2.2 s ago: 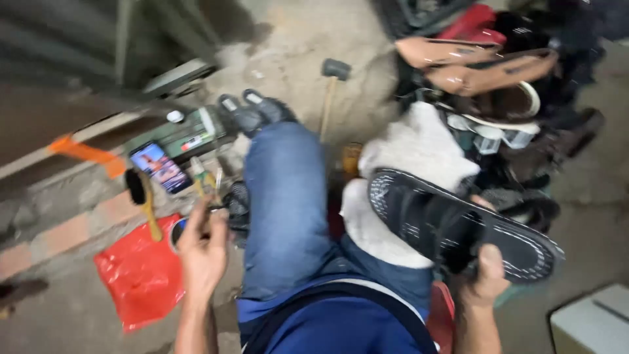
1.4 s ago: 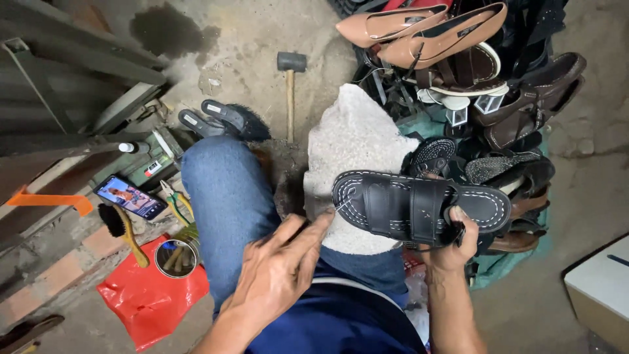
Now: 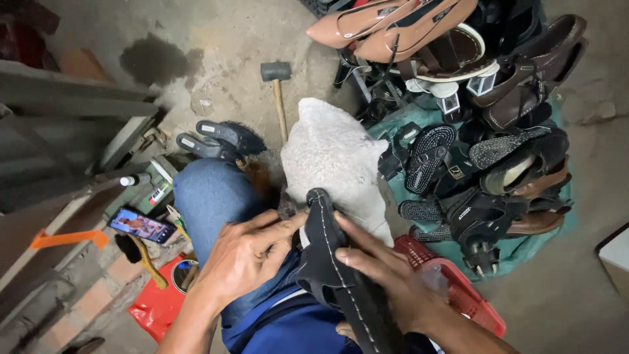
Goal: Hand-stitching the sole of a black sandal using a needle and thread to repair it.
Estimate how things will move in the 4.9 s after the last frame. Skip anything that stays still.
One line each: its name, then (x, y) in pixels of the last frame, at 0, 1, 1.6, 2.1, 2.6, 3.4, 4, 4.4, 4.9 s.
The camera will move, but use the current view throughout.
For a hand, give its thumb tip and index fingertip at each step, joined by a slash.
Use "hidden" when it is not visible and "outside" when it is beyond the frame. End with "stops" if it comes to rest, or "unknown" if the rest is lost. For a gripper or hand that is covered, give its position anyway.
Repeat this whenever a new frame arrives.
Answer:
black sandal with white stitching: (339, 275) (268, 288) (261, 276) (258, 272) (255, 264) (266, 260) (297, 261) (277, 265) (365, 238)
stitching awl needle: (300, 218) hidden hidden hidden (241, 225) (204, 244) (215, 249) (217, 263) hidden
white thread: hidden (284, 217) (267, 212) (267, 212) (256, 212) (287, 230) (238, 224) (238, 233) (269, 211)
left hand: (287, 234)/(308, 211) (236, 243)/(247, 229) (233, 236)/(246, 218) (230, 231)/(246, 222) (242, 237)/(242, 221) (213, 246)/(218, 263) (234, 247)/(234, 246) (235, 255)/(236, 258) (249, 216)/(258, 210)
right hand: (331, 325)/(340, 252) (329, 219)/(323, 199) (296, 246)/(291, 245) (277, 221)/(268, 211) (268, 225)/(244, 193) (297, 263)/(307, 261) (335, 292)/(304, 264) (292, 273)/(274, 273) (381, 222)/(375, 211)

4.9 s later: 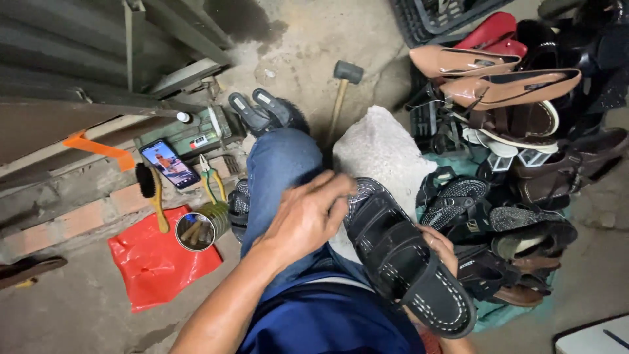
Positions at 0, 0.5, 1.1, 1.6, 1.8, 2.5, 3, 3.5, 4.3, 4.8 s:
black sandal with white stitching: (405, 256) (416, 256) (331, 254) (332, 253) (332, 253) (408, 249) (417, 251) (436, 229) stops
stitching awl needle: hidden hidden hidden (266, 196) (252, 193) (331, 243) (353, 236) (366, 221) stops
white thread: (356, 200) (376, 221) (313, 188) (312, 199) (304, 199) (394, 216) stops
left hand: (340, 198)/(351, 195) (354, 208)/(363, 198) (271, 201)/(272, 218) (285, 191)/(286, 200) (273, 191)/(272, 188) (320, 266)/(337, 240) (339, 257)/(357, 231) (348, 241)/(363, 223) (358, 243)/(375, 216) (351, 244)/(374, 217)
right hand: (425, 246)/(422, 235) (414, 302)/(441, 237) (353, 282)/(356, 236) (426, 244)/(434, 249) (353, 278)/(364, 247) (396, 297)/(431, 238) (427, 289)/(439, 233) (487, 253)/(448, 202) (461, 265)/(461, 199) (460, 266)/(464, 201)

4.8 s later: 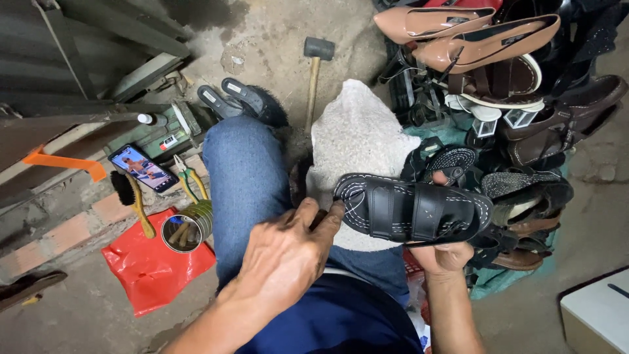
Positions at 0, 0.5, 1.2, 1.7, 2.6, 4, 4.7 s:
black sandal with white stitching: (413, 209) (399, 253) (345, 266) (298, 275) (293, 252) (292, 235) (299, 235)
stitching awl needle: (332, 207) (327, 204) hidden hidden hidden (208, 213) (244, 197)
white thread: (354, 202) (354, 202) (354, 202) (354, 202) hidden (250, 189) (257, 184)
left hand: (319, 234)/(339, 203) (309, 231)/(333, 205) (307, 214)/(322, 199) (281, 218)/(287, 212) (265, 202)/(280, 201) (238, 216)/(207, 218) (265, 198)/(266, 173)
right hand: (435, 244)/(437, 174) (400, 277)/(402, 219) (343, 338)/(334, 278) (342, 229)/(344, 203) (329, 230)/(316, 229) (315, 197)/(306, 174) (379, 282)/(387, 272)

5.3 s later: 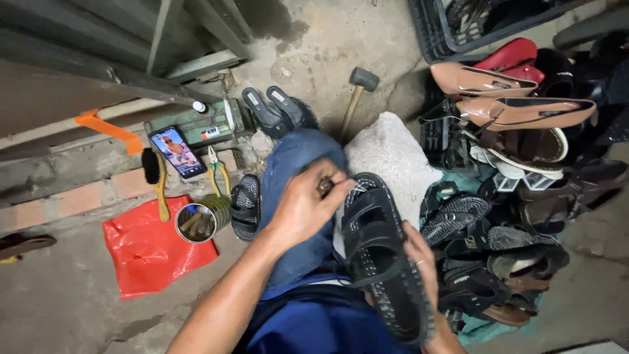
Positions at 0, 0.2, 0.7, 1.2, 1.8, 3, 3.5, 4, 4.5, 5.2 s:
black sandal with white stitching: (383, 256) (409, 274) (431, 287) (457, 288) (461, 288) (431, 282) (339, 263) stops
stitching awl needle: (326, 186) (349, 200) (355, 216) (353, 228) (373, 220) (343, 211) (322, 209) (302, 207) (308, 209) (316, 211)
white thread: (354, 189) (371, 203) (378, 216) (391, 213) (396, 222) (401, 218) (351, 214) (414, 229) (329, 210) (346, 208)
left hand: (350, 183)/(340, 186) (361, 194)/(365, 187) (371, 217)/(380, 208) (374, 234)/(373, 188) (377, 229)/(385, 213) (366, 217)/(368, 220) (315, 209)/(315, 218) (320, 204)/(322, 215) (304, 208)/(306, 218) (332, 207)/(333, 217)
right hand: (397, 257)/(402, 230) (386, 299)/(431, 251) (397, 311)/(444, 253) (436, 328)/(472, 254) (443, 329)/(475, 258) (417, 316)/(455, 260) (354, 289)/(359, 257) (496, 250)/(495, 262) (359, 238)/(361, 230) (427, 286)/(426, 301)

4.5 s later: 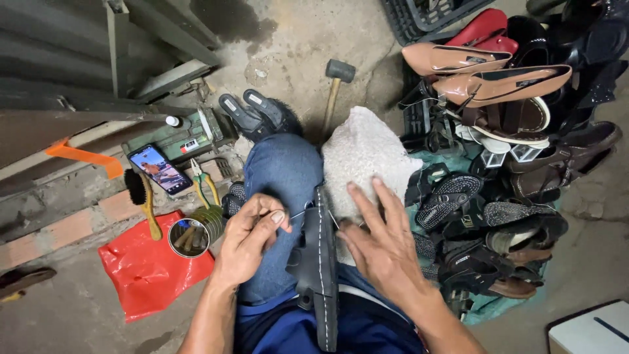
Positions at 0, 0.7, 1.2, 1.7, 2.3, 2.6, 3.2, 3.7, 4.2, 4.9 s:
black sandal with white stitching: (318, 265) (318, 265) (330, 262) (381, 251) (406, 230) (416, 217) (414, 212) (425, 222) (414, 241) (377, 259)
stitching awl needle: (283, 213) (291, 214) (237, 222) (295, 238) (314, 227) (337, 218) (350, 212) (345, 208) (352, 207) (334, 213)
white thread: (300, 212) (321, 207) (283, 205) (311, 210) (311, 210) (311, 210) hidden hidden hidden hidden
left hand: (278, 213)/(282, 222) (306, 208)/(309, 218) (252, 216)/(246, 202) (272, 267)/(282, 239) (307, 253)/(324, 228) (325, 241)/(337, 218) (335, 237)/(356, 207) (335, 228)/(347, 213) (334, 220)/(351, 207) (326, 220)/(341, 212)
right hand: (339, 236)/(341, 228) (417, 273)/(418, 289) (336, 296)/(338, 265) (372, 290)/(396, 231) (406, 269)/(431, 203) (449, 243)/(427, 220) (460, 224)/(438, 183) (445, 244)/(449, 183) (410, 273)/(432, 204) (380, 290)/(395, 238)

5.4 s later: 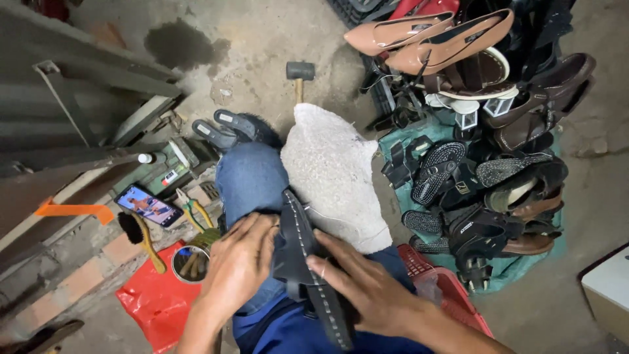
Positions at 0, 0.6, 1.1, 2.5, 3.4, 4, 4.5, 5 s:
black sandal with white stitching: (308, 264) (307, 260) (313, 250) (323, 250) (353, 241) (359, 248) (358, 251) (366, 259)
stitching awl needle: hidden hidden hidden (251, 227) (282, 206) (292, 206) (291, 208) (306, 217)
white thread: hidden (304, 213) (306, 208) (264, 205) (290, 197) (309, 191) (313, 199) (324, 212)
left hand: (273, 234)/(277, 223) (265, 219)/(284, 213) (282, 215)/(280, 219) (259, 228)/(256, 235) (283, 209)/(286, 202) (309, 209)/(303, 209) (308, 210)/(293, 222) (313, 224)/(309, 223)
right hand: (339, 308)/(312, 252) (319, 218)/(315, 211) (329, 216)/(323, 200) (359, 251)/(352, 248) (366, 249)/(361, 215) (367, 303)/(368, 223) (368, 302)/(364, 225) (382, 311)/(370, 233)

